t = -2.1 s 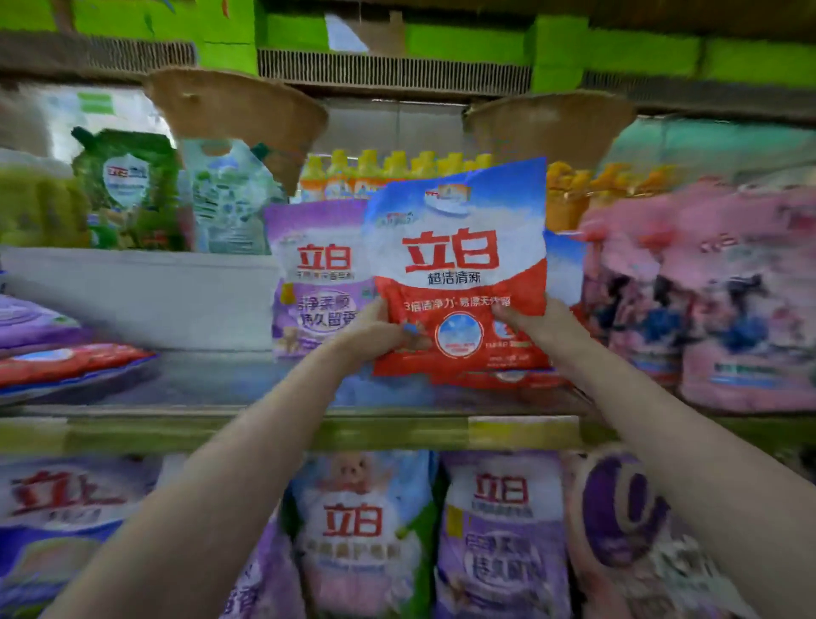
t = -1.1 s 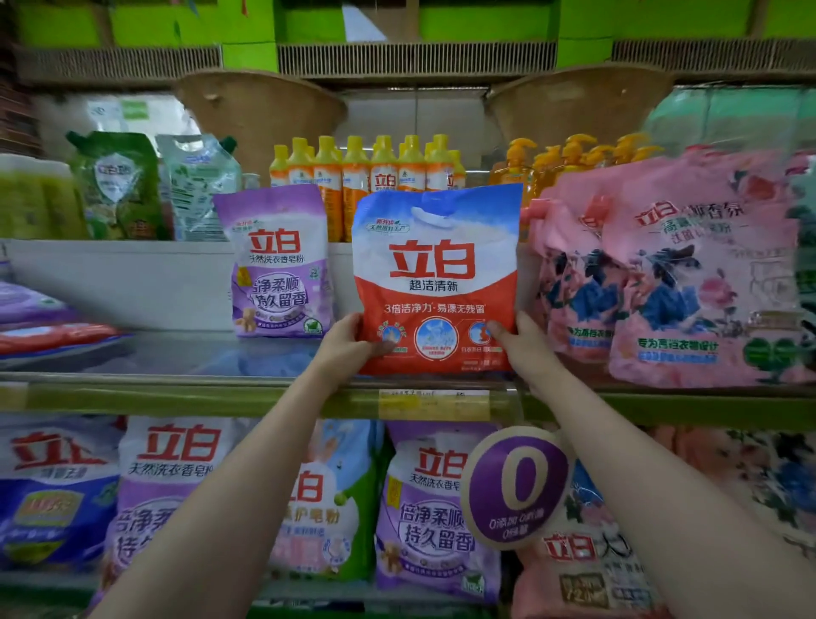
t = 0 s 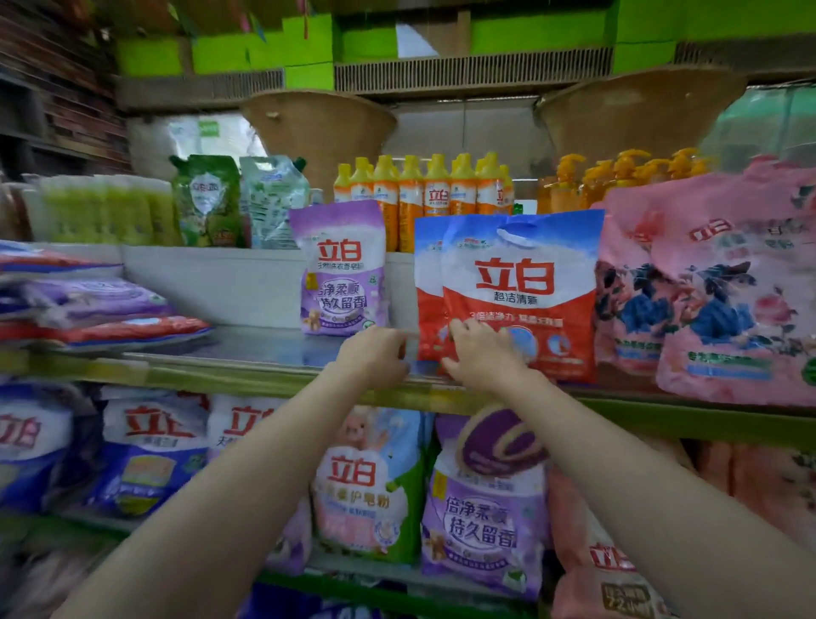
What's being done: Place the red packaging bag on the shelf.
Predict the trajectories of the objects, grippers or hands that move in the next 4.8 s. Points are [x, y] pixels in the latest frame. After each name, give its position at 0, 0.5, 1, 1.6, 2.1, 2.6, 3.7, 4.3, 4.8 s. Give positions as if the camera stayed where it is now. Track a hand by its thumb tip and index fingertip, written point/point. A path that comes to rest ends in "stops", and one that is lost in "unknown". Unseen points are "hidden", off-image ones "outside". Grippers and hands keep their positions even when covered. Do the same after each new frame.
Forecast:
red, white and blue detergent bag: [520, 296] [442, 291] stops
red, white and blue detergent bag: hidden outside outside outside outside outside [174, 251] [208, 253] [208, 275]
left hand: [405, 360]/[397, 349] [92, 351]/[92, 342] [6, 279]/outside [5, 258]/outside outside outside [155, 257]/[153, 254] [189, 237]/[194, 247] [195, 271]/[196, 265]
right hand: [442, 354]/[453, 332] [210, 342]/[228, 315] [107, 306]/[131, 287] [100, 287]/[126, 282] [146, 288]/[164, 284] [126, 288]/[141, 287] [221, 248]/[231, 228] [255, 292]/[268, 275] [271, 290]/[279, 283]

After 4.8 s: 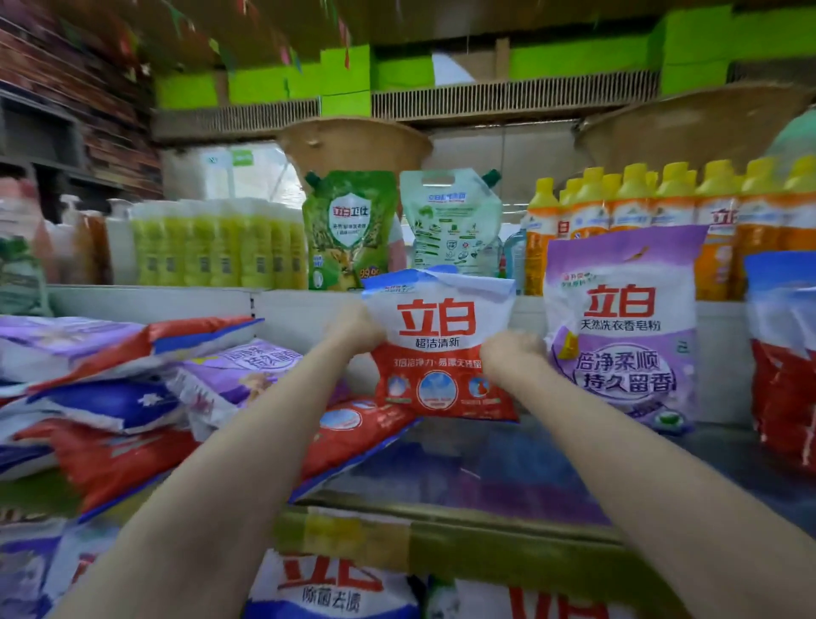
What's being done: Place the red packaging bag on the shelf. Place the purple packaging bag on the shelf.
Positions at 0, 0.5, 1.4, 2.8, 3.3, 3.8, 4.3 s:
red, white and blue detergent bag: [441, 345] [464, 364] stops
purple soap powder bag: [64, 345] [64, 345] [63, 342] [413, 273] [657, 330] [619, 336] [619, 341]
left hand: [379, 330]/[370, 320] [140, 316]/[109, 291] [68, 321]/[27, 341] [356, 307]/[352, 296] [607, 412]/[599, 364] [617, 418]/[566, 400] [595, 404]/[562, 396]
right hand: [493, 358]/[490, 344] [279, 350]/[266, 326] [224, 342]/[204, 313] [443, 323]/[448, 307] [714, 439]/[696, 358] [663, 442]/[670, 383] [658, 396]/[649, 390]

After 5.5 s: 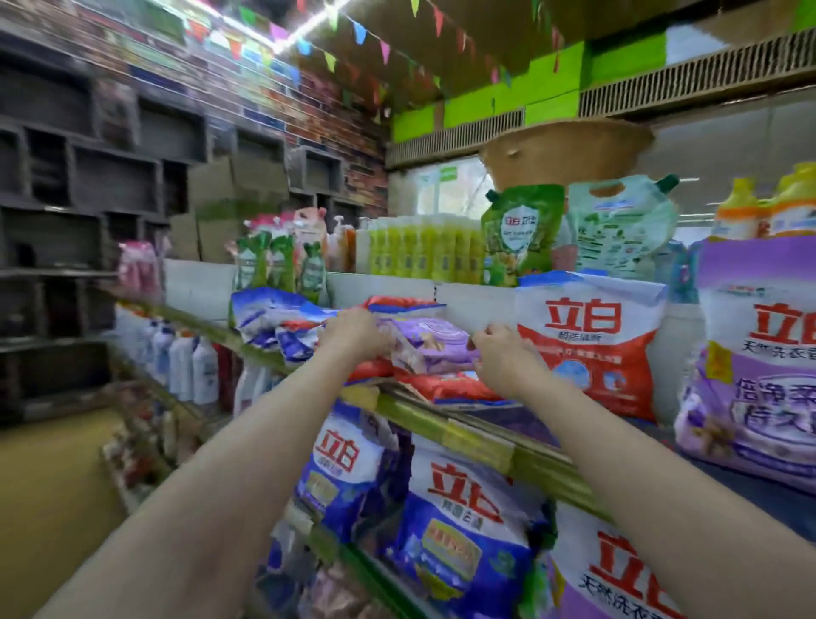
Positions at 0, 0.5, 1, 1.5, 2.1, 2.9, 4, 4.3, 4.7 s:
red, white and blue detergent bag: [398, 308] [388, 295] [380, 283] [461, 280] [591, 320] [582, 328] stops
right hand: [475, 356]/[471, 342] [462, 321]/[458, 324] [464, 327]/[462, 330] [528, 291]/[517, 316] [606, 394]/[627, 370] [609, 392]/[644, 373] [526, 360]/[527, 354] [475, 358]/[475, 349] [498, 362]/[507, 358]

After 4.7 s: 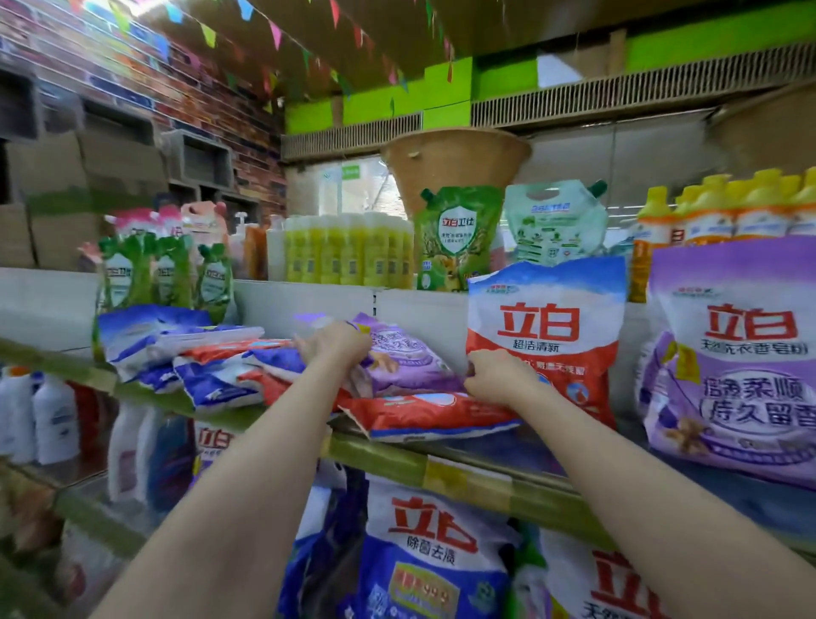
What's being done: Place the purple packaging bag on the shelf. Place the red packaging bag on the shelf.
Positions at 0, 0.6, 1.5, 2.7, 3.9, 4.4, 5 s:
purple soap powder bag: [389, 356] [368, 310] outside outside outside stops
red, white and blue detergent bag: [421, 413] [421, 413] [421, 413] [421, 413] [417, 361] [461, 298] [532, 342]
left hand: [364, 350]/[354, 359] [327, 283]/[322, 280] [772, 432]/[775, 410] [692, 441]/[663, 403] [390, 332]/[364, 302] [409, 342]/[401, 310] [480, 403]/[473, 377]
right hand: [468, 379]/[473, 373] [415, 350]/[432, 338] outside outside [486, 395]/[492, 388] [499, 388]/[498, 362] [578, 413]/[621, 377]

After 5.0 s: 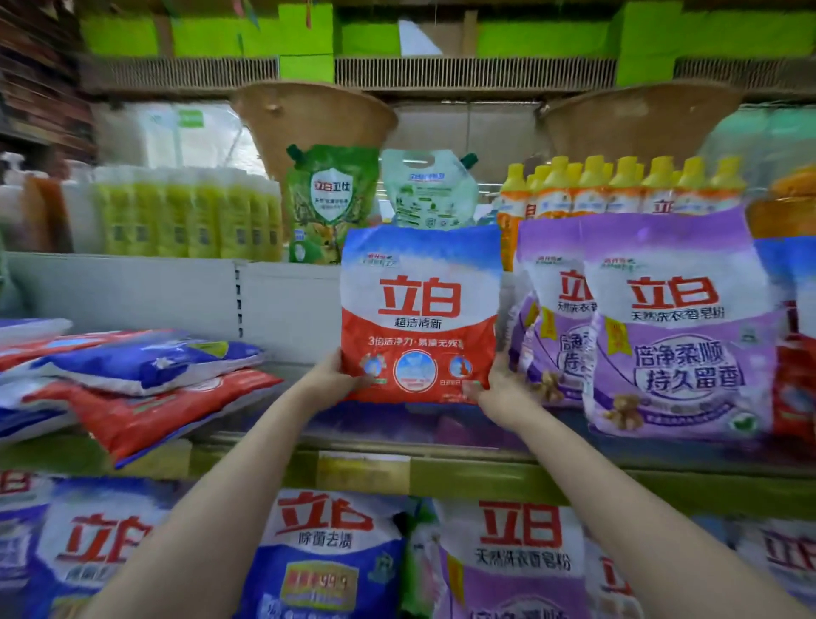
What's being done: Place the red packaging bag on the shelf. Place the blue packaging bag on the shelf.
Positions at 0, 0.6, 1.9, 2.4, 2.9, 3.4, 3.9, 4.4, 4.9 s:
red, white and blue detergent bag: [420, 315] [423, 314] [400, 320] stops
dark blue and white detergent bag: [147, 364] [147, 364] [147, 364] [142, 364] [169, 338] [217, 274] [320, 260] [239, 255] [239, 295]
left hand: [371, 383]/[361, 355] [355, 350]/[337, 325] outside [106, 341]/[74, 353] [131, 306]/[109, 315] [162, 239]/[154, 217] [280, 264]/[278, 242] [192, 233]/[193, 253] [200, 276]/[196, 288]
right hand: [463, 380]/[497, 341] [431, 355]/[437, 314] [169, 343]/[166, 296] [179, 335]/[188, 338] [197, 318]/[206, 332] [259, 280]/[266, 283] [372, 287]/[380, 249] [305, 250]/[314, 229] [316, 286]/[326, 266]

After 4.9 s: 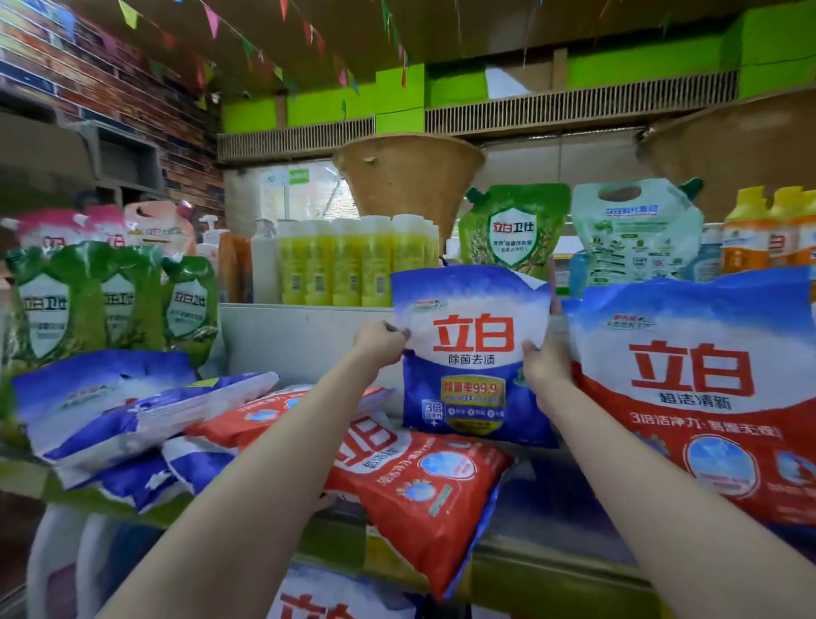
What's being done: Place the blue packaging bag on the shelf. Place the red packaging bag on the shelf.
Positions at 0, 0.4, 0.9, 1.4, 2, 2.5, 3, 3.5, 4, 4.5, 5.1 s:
dark blue and white detergent bag: [474, 355] [483, 362] [516, 365] stops
red, white and blue detergent bag: [414, 479] [414, 479] [414, 479] [398, 472] [427, 480] [516, 474] [763, 365] [735, 399] [798, 411] [815, 420] [663, 414]
left hand: [404, 329]/[404, 342] [364, 366]/[358, 359] [215, 422]/[187, 428] [232, 458]/[217, 456] [396, 481]/[356, 518] [485, 507]/[475, 498] [679, 469]/[635, 422] [685, 480]/[645, 434] [731, 531]/[684, 487] [725, 527]/[684, 496] [200, 452]/[179, 443]
right hand: [526, 339]/[532, 316] [517, 371]/[544, 335] [373, 431]/[368, 413] [434, 434]/[450, 434] [473, 432]/[493, 428] [575, 454]/[597, 460] outside outside outside outside [354, 434]/[353, 402]

